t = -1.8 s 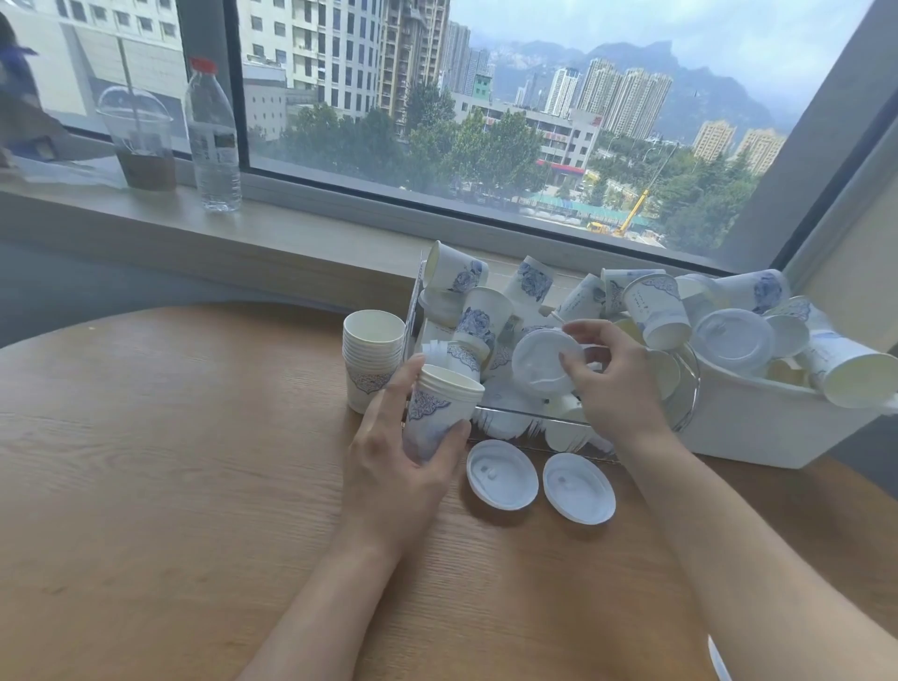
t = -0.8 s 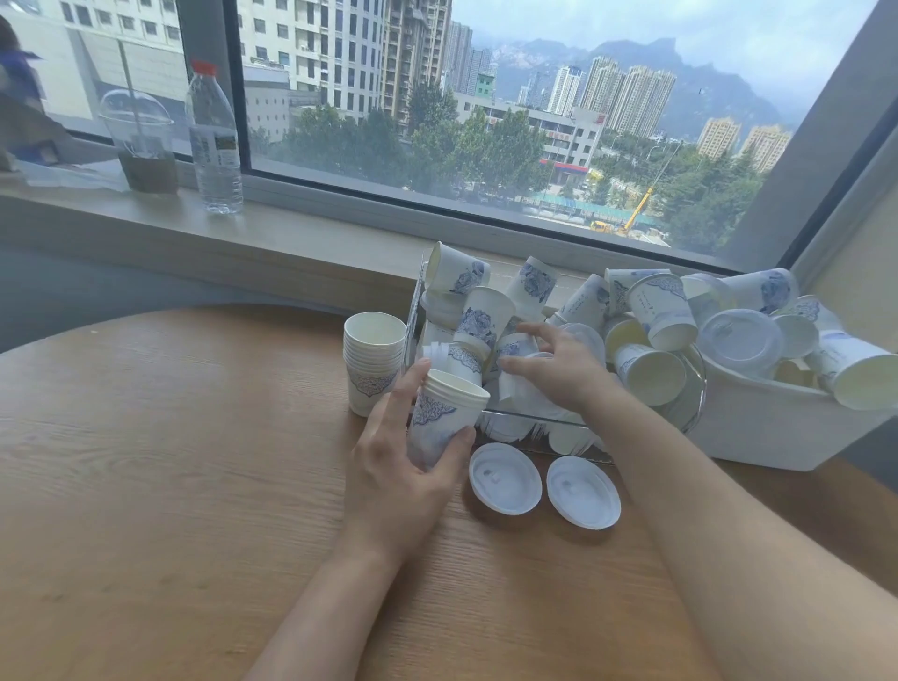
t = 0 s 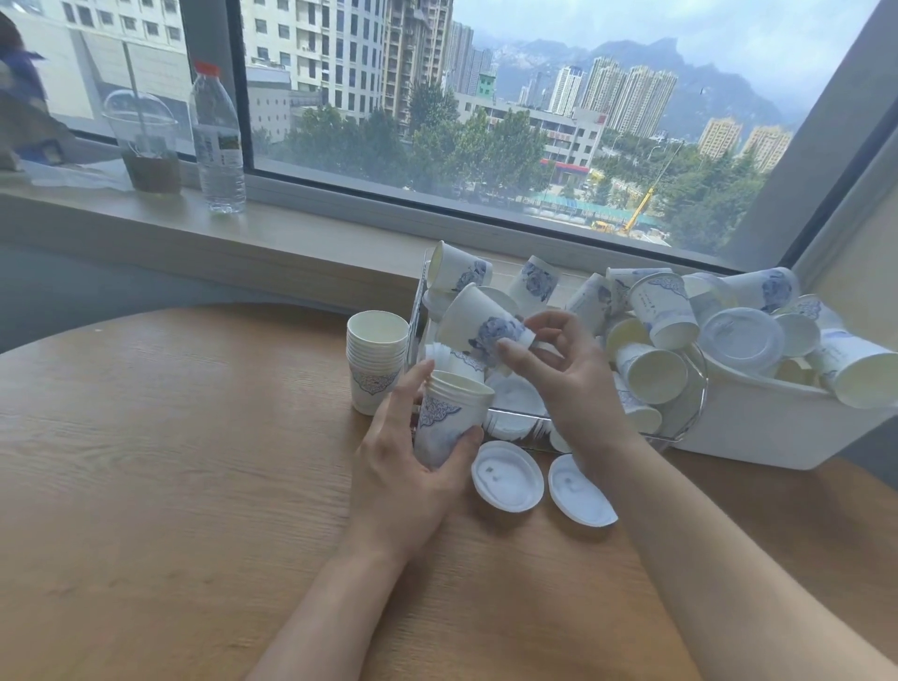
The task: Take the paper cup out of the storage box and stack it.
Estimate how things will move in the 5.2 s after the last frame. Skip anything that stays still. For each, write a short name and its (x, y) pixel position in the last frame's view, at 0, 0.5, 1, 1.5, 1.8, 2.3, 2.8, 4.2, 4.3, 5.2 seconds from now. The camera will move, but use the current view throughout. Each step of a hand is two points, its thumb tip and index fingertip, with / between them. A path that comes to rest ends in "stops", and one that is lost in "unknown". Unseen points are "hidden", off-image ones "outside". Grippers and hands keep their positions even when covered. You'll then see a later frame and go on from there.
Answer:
stack of blue-patterned paper cups: (449, 417) (447, 423) (434, 405) (432, 404) (436, 406) (440, 413) (437, 404) (448, 417) stops
blue-patterned paper cup: (483, 326) (456, 355) (442, 367) hidden hidden hidden hidden hidden hidden hidden
blue-patterned paper cup: (484, 318) (484, 318) (484, 318) (484, 318) (478, 320) (452, 345) (436, 362) hidden hidden hidden
left hand: (476, 432)/(431, 364) (480, 434)/(426, 357) (465, 419)/(404, 348) (462, 417)/(404, 351) (469, 422)/(409, 348) (474, 427)/(417, 356) (466, 426)/(407, 347) (477, 436)/(432, 361) stops
right hand: (500, 343)/(524, 326) (476, 369)/(488, 313) (477, 386)/(466, 358) (494, 306)/(509, 276) (511, 303)/(508, 305) (507, 331)/(498, 330) (484, 342)/(475, 331) (518, 351)/(516, 353) (518, 351)/(517, 351) (532, 289)/(548, 284)

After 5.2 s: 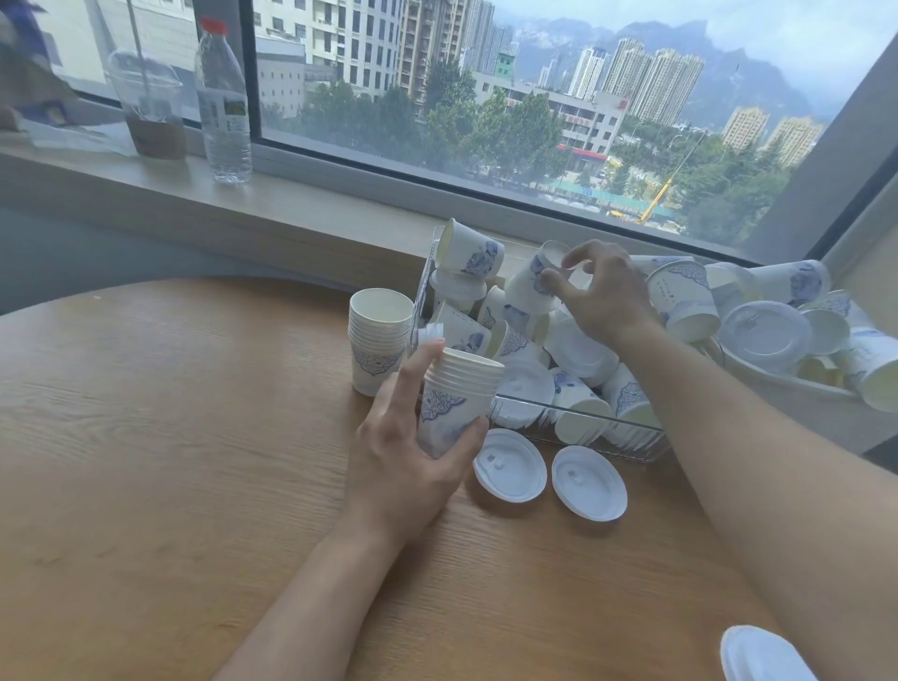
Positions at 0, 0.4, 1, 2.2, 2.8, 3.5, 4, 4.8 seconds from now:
stack of blue-patterned paper cups: (455, 400) (453, 400) (449, 405) (431, 391) (431, 385) (432, 386) (439, 392) (444, 374)
blue-patterned paper cup: (537, 278) (556, 266) (456, 313) (441, 350) hidden hidden hidden hidden
blue-patterned paper cup: (470, 250) (470, 250) (470, 250) (470, 250) (466, 254) (472, 271) (454, 312) (437, 337)
left hand: (482, 425)/(440, 343) (482, 423)/(437, 338) (487, 428)/(413, 325) (471, 411)/(419, 333) (471, 408)/(410, 322) (473, 410)/(410, 322) (472, 412)/(413, 321) (450, 407)/(397, 321)
right hand: (546, 272)/(563, 268) (558, 262)/(592, 231) (485, 350)/(507, 337) (488, 352)/(478, 345) (467, 269)/(489, 216) (463, 278)/(475, 268) (452, 332)/(459, 310) (468, 380)/(472, 344)

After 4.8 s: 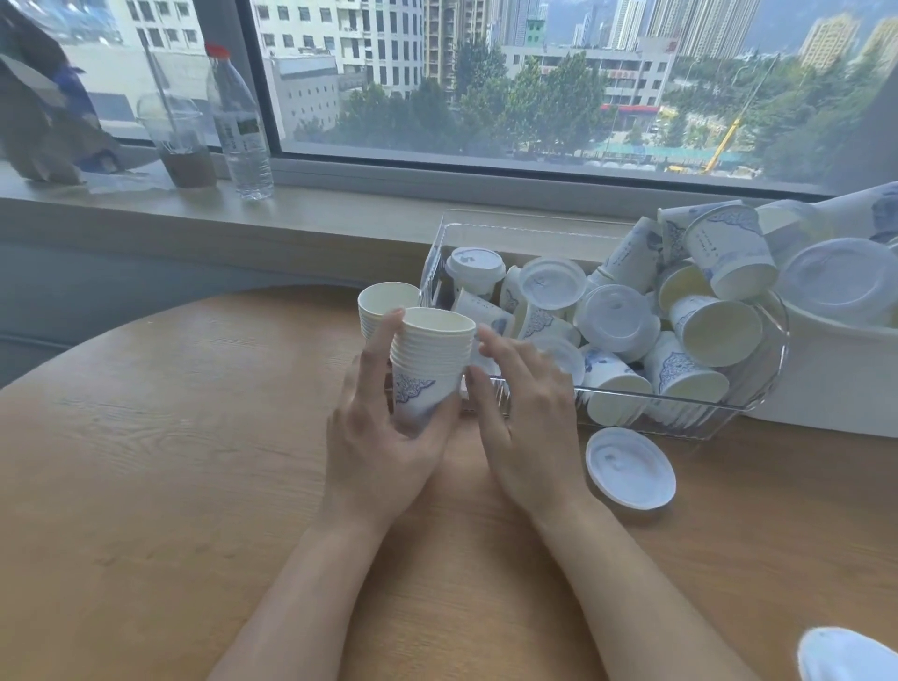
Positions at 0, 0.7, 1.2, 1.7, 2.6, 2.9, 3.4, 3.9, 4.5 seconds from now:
stack of blue-patterned paper cups: (428, 365) (322, 342) (325, 348) (309, 353) stops
blue-patterned paper cup, base of a stack: (483, 315) (483, 315) (483, 315) (483, 315) (503, 273) (469, 363) (455, 375) stops
blue-patterned paper cup: (544, 327) (544, 327) (544, 327) hidden hidden hidden hidden (536, 314) (501, 294)
left hand: (460, 397)/(395, 314) (359, 367)/(282, 314) (355, 377)/(287, 325) (405, 374)/(375, 314) (460, 395)/(420, 338) (501, 410)/(430, 330) (482, 393)/(432, 331) (477, 397)/(434, 339) (486, 396)/(432, 334)
right hand: (477, 367)/(482, 329) (482, 382)/(475, 373) (484, 383)/(474, 372) (494, 345)/(482, 331) (536, 286)/(538, 288) (510, 376)/(513, 376) (530, 329)/(508, 306) (553, 312)/(554, 314) (551, 293)/(554, 295)

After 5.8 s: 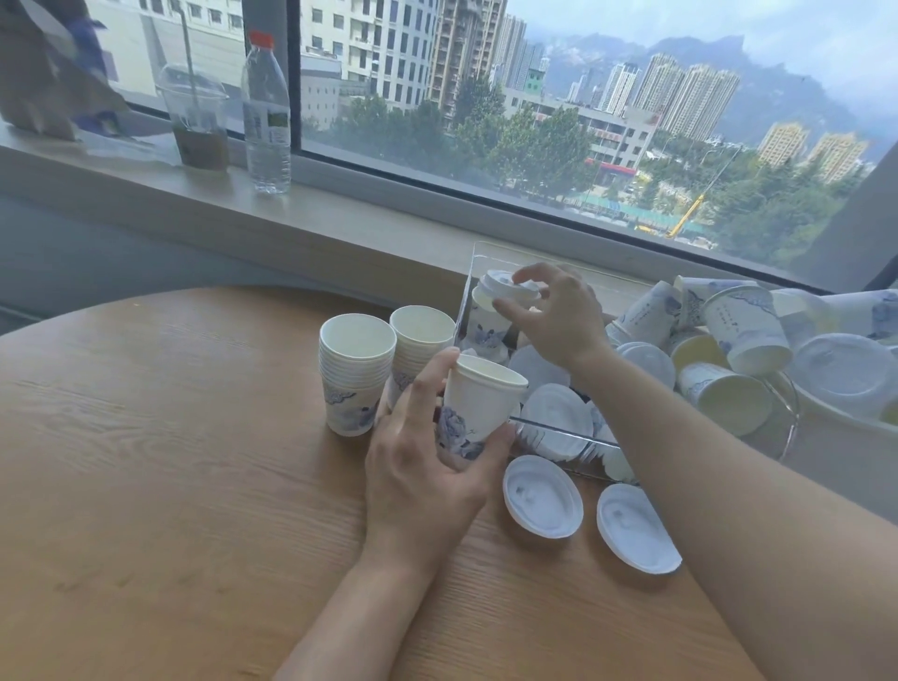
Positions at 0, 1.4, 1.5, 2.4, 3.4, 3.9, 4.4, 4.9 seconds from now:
blue-patterned paper cup, base of a stack: (476, 410) (484, 417) (485, 417) (490, 418) (527, 446) (558, 481) (560, 471) (562, 469)
blue-patterned paper cup: (490, 320) (521, 346) (516, 354) (506, 379) hidden hidden hidden hidden
blue-patterned paper cup: (543, 333) (543, 333) (543, 333) (546, 334) (548, 343) (578, 412) (581, 429) hidden
left hand: (512, 426)/(453, 352) (517, 437)/(464, 356) (518, 437)/(466, 358) (523, 436)/(473, 357) (564, 472)/(493, 359) (600, 516)/(534, 379) (595, 517)/(555, 402) (595, 517)/(557, 402)
right hand: (494, 299)/(511, 282) (560, 336)/(548, 332) (556, 347)/(544, 343) (561, 345)/(552, 308) (571, 373)/(579, 356) (615, 446)/(629, 399) (706, 371)/(737, 328) (694, 374)/(695, 341)

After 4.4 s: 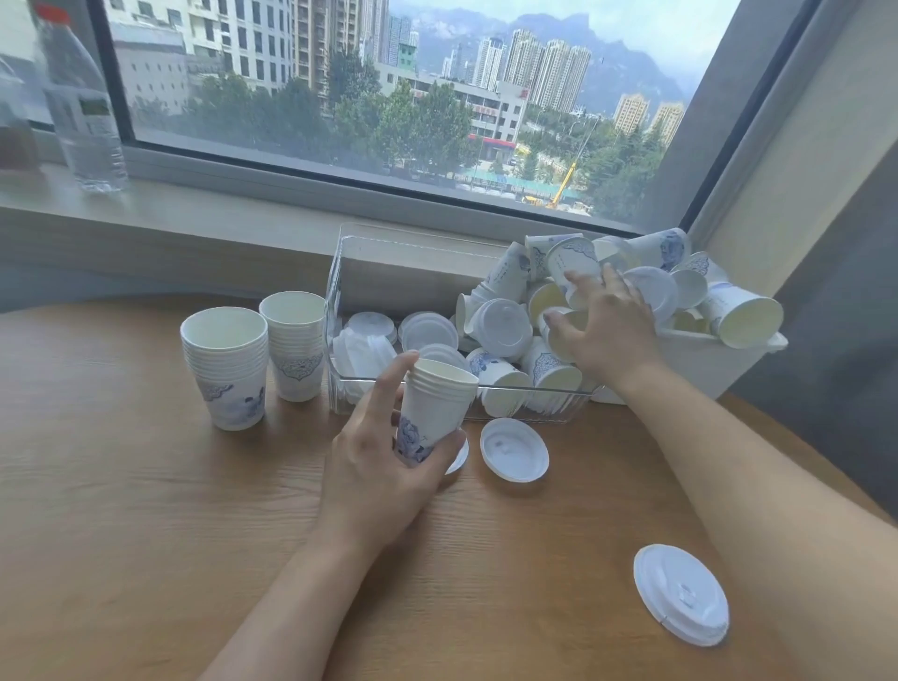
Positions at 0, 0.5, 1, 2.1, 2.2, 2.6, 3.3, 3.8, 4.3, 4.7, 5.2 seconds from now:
blue-patterned paper cup, base of a stack: (431, 413) (432, 411) (430, 410) (408, 402) (410, 402) (423, 417) (387, 398) (396, 397) (399, 402) (405, 407) (419, 411)
blue-patterned paper cup: (560, 326) (554, 328) (535, 339) (493, 322) (494, 337) (478, 368) (415, 352) hidden hidden hidden hidden
blue-patterned paper cup: hidden hidden (429, 340) (429, 340) (429, 340) (429, 340) (429, 340) (473, 332) (439, 347) (424, 365) hidden
left hand: (463, 444)/(419, 356) (463, 444)/(420, 356) (459, 441)/(415, 351) (429, 426)/(390, 354) (428, 429)/(394, 357) (438, 442)/(422, 361) (408, 423)/(375, 349) (427, 420)/(374, 339) (423, 428)/(386, 348) (428, 434)/(394, 346) (443, 441)/(408, 352)
right hand: (548, 312)/(568, 273) (538, 316)/(537, 289) (519, 332)/(532, 289) (519, 336)/(528, 317) (525, 339)/(522, 319) (500, 360)/(484, 342) (441, 389)/(428, 338) (490, 358)/(497, 357) (481, 362)/(468, 351) (461, 375)/(448, 360) (520, 374)/(508, 381)

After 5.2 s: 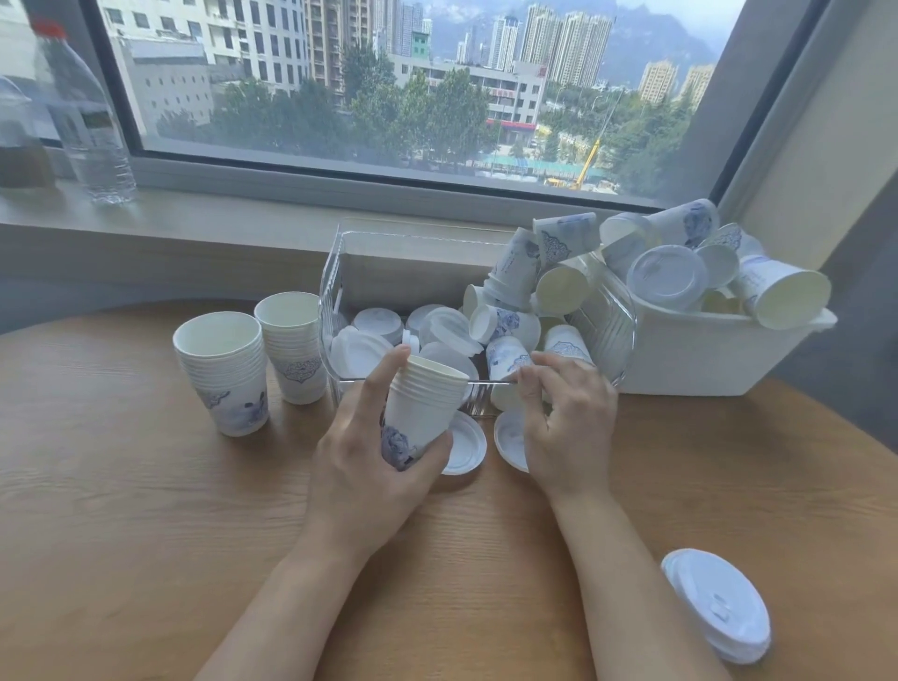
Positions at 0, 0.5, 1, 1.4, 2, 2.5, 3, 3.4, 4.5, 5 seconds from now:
blue-patterned paper cup, base of a stack: (418, 413) (422, 412) (425, 415) (421, 412) (421, 410) (410, 408) (412, 406) (417, 406) (391, 399) (263, 423)
blue-patterned paper cup: (509, 368) (533, 334) (464, 345) (481, 345) (438, 365) hidden hidden hidden hidden hidden
blue-patterned paper cup: (507, 327) (507, 327) (507, 327) (507, 327) (507, 327) (502, 337) (502, 351) (489, 333) (401, 366) hidden
left hand: (445, 444)/(404, 350) (442, 448)/(405, 353) (437, 448)/(410, 358) (435, 447)/(408, 357) (437, 445)/(404, 351) (438, 438)/(392, 348) (435, 436)/(386, 344) (432, 442)/(393, 350) (420, 419)/(373, 347) (305, 455)/(222, 369)
right hand: (529, 368)/(518, 376) (532, 356)/(563, 335) (478, 374)/(491, 341) (511, 371)/(506, 362) (480, 378)/(467, 370) (501, 346)/(517, 309) (516, 350)/(523, 316) (536, 353)/(531, 334) (444, 400)/(436, 357) (460, 411)/(453, 374)

